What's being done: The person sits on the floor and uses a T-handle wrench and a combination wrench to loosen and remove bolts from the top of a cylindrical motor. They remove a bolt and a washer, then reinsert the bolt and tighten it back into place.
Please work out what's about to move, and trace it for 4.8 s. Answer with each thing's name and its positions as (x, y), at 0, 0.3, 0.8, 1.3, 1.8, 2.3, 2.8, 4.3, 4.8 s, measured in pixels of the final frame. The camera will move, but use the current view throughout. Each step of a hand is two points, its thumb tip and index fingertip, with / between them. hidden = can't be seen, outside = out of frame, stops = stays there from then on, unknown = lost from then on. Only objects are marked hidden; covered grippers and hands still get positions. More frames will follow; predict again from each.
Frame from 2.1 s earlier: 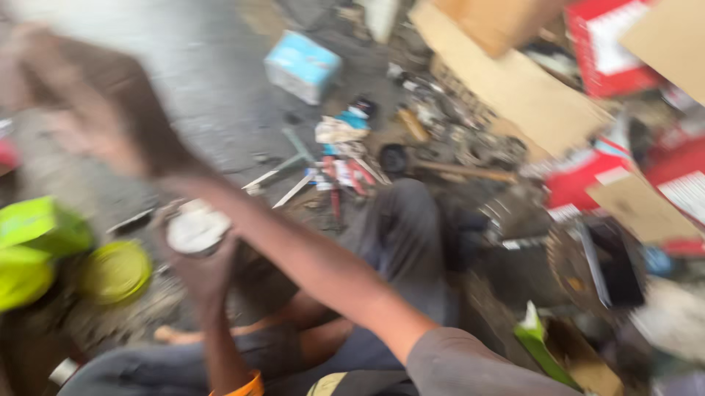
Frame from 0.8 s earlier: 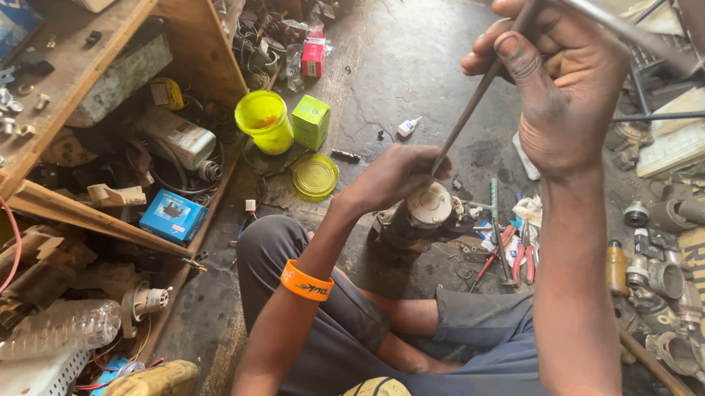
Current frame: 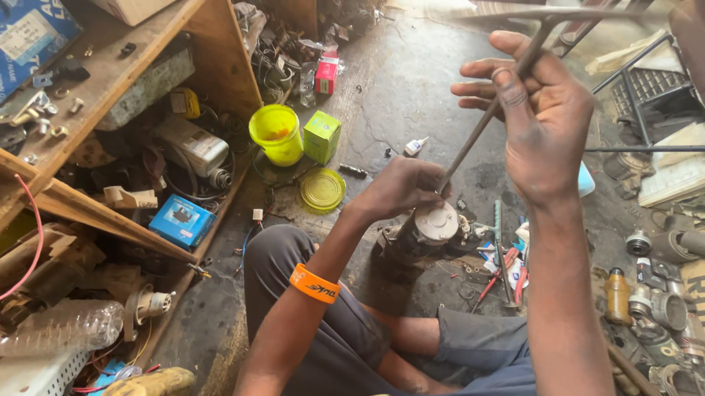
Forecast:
dark T-handle socket wrench: (509, 88) (515, 85) (499, 93) (486, 101) (481, 123) (478, 140) (469, 141) (472, 126) (471, 129)
left hand: (438, 204)/(442, 192) (466, 203)/(454, 176) (429, 198)/(445, 186) (448, 201)/(435, 186) (453, 198)/(442, 180) (438, 197)/(453, 183) (452, 196)/(460, 166) (456, 193)/(442, 176) (456, 197)/(444, 178)
right hand: (502, 74)/(499, 46) (500, 73)/(496, 50) (498, 76)/(484, 48) (482, 75)/(477, 46) (496, 73)/(484, 77) (503, 87)/(478, 91) (492, 89)/(459, 92) (493, 90)/(474, 85) (495, 89)/(476, 81)

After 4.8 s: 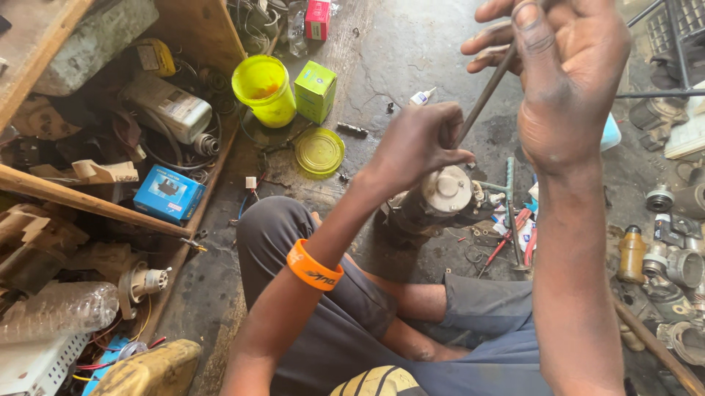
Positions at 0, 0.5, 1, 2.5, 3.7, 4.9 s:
dark T-handle socket wrench: (496, 79) (518, 84) (502, 60) (516, 84) (510, 216) (538, 220)
long thin bolt: hidden hidden hidden hidden (465, 85) (370, 179)
left hand: (469, 160)/(455, 139) (474, 162)/(459, 137) (473, 150)/(461, 131) (478, 158)/(451, 135) (457, 89)/(462, 66) (302, 235)/(275, 207)
right hand: (532, 24)/(506, 13) (520, 25)/(510, 7) (497, 21)/outside (520, 40)/(524, 26) (505, 196)/(502, 188) (616, 204)/(561, 208)

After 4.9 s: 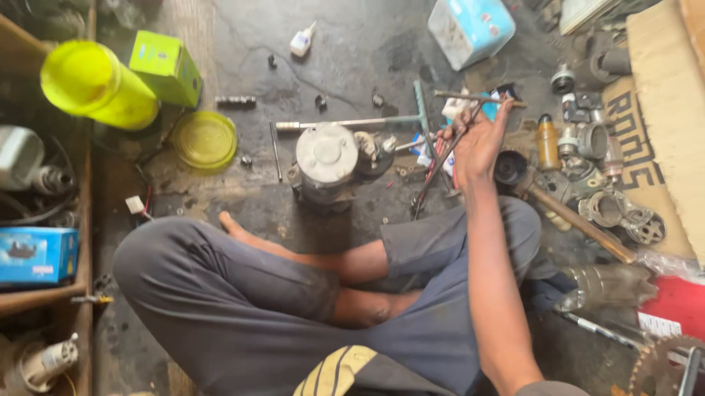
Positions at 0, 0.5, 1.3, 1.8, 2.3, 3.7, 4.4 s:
dark T-handle socket wrench: (454, 143) (605, 145) (283, 170) (366, 71) (302, 149) (219, 228) hidden
cylindrical motor with silver cap: (326, 167) (326, 167) (326, 167) (326, 167) (334, 159) (349, 157) (344, 158)
left hand: (135, 299)/(78, 281) (127, 282)/(55, 257) (356, 175)/(356, 155) (352, 164)/(349, 140) (371, 158)/(320, 113) (370, 155)/(350, 113) (365, 166)/(353, 118)
right hand: (519, 106)/(472, 124) (558, 105)/(538, 126) outside outside (496, 14)/outside (445, 27)/(466, 7) outside

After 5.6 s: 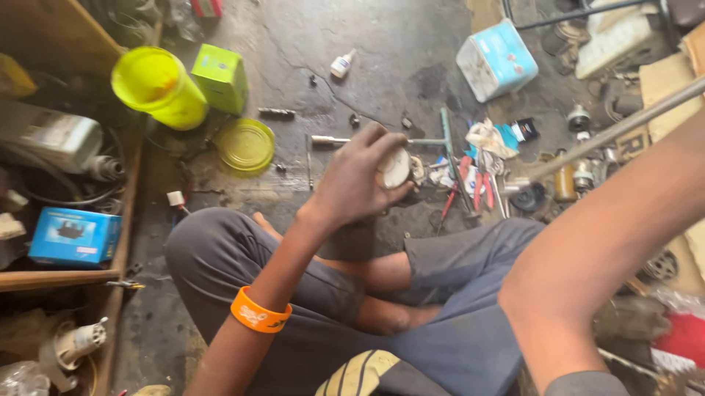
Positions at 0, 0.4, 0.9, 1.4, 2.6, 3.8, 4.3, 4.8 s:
dark T-handle socket wrench: (611, 134) (446, 152) (439, 190) stops
silver ring wrench: (496, 189) (496, 189) (496, 189) (496, 189) (404, 254) (391, 249) (418, 262) (391, 251)
cylindrical motor with silver cap: (388, 176) (389, 176) (385, 178) (382, 178) (384, 197) (395, 185) stops
left hand: (409, 185)/(405, 138) (411, 183)/(404, 137) (407, 184)/(401, 137) (407, 187)/(395, 138) (395, 206)/(423, 164) (407, 194)/(430, 159) (405, 200)/(432, 155) (405, 199)/(427, 158)
right hand: outside (472, 64)/(452, 77) (520, 149)/(516, 150) (494, 189)/(499, 191) (421, 206)/(402, 208) (412, 232)/(382, 235) (425, 252)/(407, 267) (406, 235)/(384, 241)

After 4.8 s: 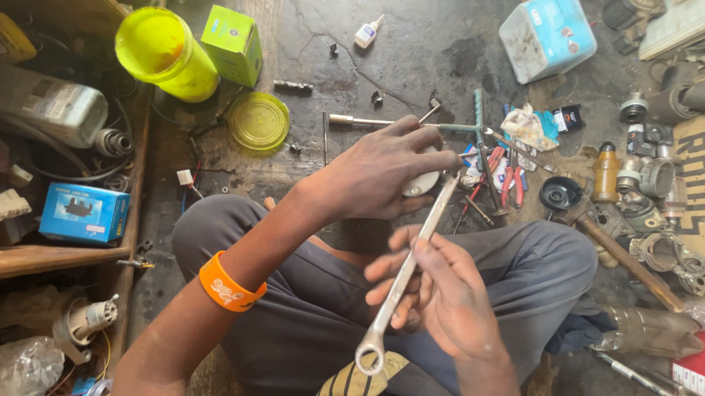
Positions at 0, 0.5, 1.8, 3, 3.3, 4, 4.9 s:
silver ring wrench: (410, 264) (509, 262) (415, 261) (438, 268) (456, 257) (516, 140) (382, 241)
cylindrical motor with silver cap: (414, 189) (417, 186) (413, 187) (403, 184) (390, 183) stops
left hand: (429, 202)/(459, 160) (429, 207)/(474, 134) (419, 203)/(452, 168) (426, 199)/(408, 154) (419, 203)/(404, 149) (413, 199)/(395, 149) (423, 198)/(389, 137)
right hand: (427, 245)/(401, 248) (496, 281)/(473, 281) (415, 264)/(402, 250) (428, 298)/(419, 317) (453, 307)/(441, 323) (579, 106)/(580, 95) (316, 317)/(293, 294)

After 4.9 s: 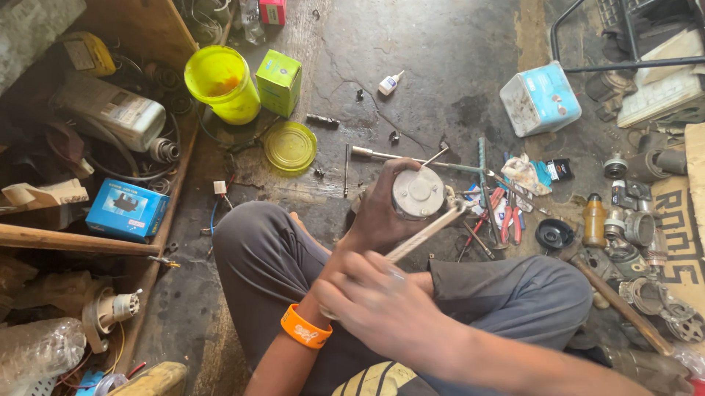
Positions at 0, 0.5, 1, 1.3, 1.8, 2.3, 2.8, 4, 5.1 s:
silver ring wrench: (402, 251) (415, 260) (396, 251) (396, 250) (412, 259) (515, 291) (541, 209) hidden (459, 222)
cylindrical motor with silver cap: (414, 200) (422, 202) (420, 195) (422, 195) (420, 207) (421, 208) (420, 207) (412, 174) (438, 208)
left hand: (440, 216)/(415, 162) (454, 218)/(466, 197) (451, 217)/(461, 197) (443, 215)/(455, 200) (440, 219)/(454, 194) (442, 220)/(452, 197) (444, 215)/(455, 194) (427, 181)/(420, 151) (448, 206)/(448, 191)
right hand: (343, 310)/(327, 285) (354, 315)/(339, 282) (339, 314)/(324, 271) (338, 315)/(324, 283) (378, 346)/(361, 324) (570, 349)/(568, 343) (618, 190)/(590, 196) (336, 211)/(334, 200) (447, 259)/(441, 247)

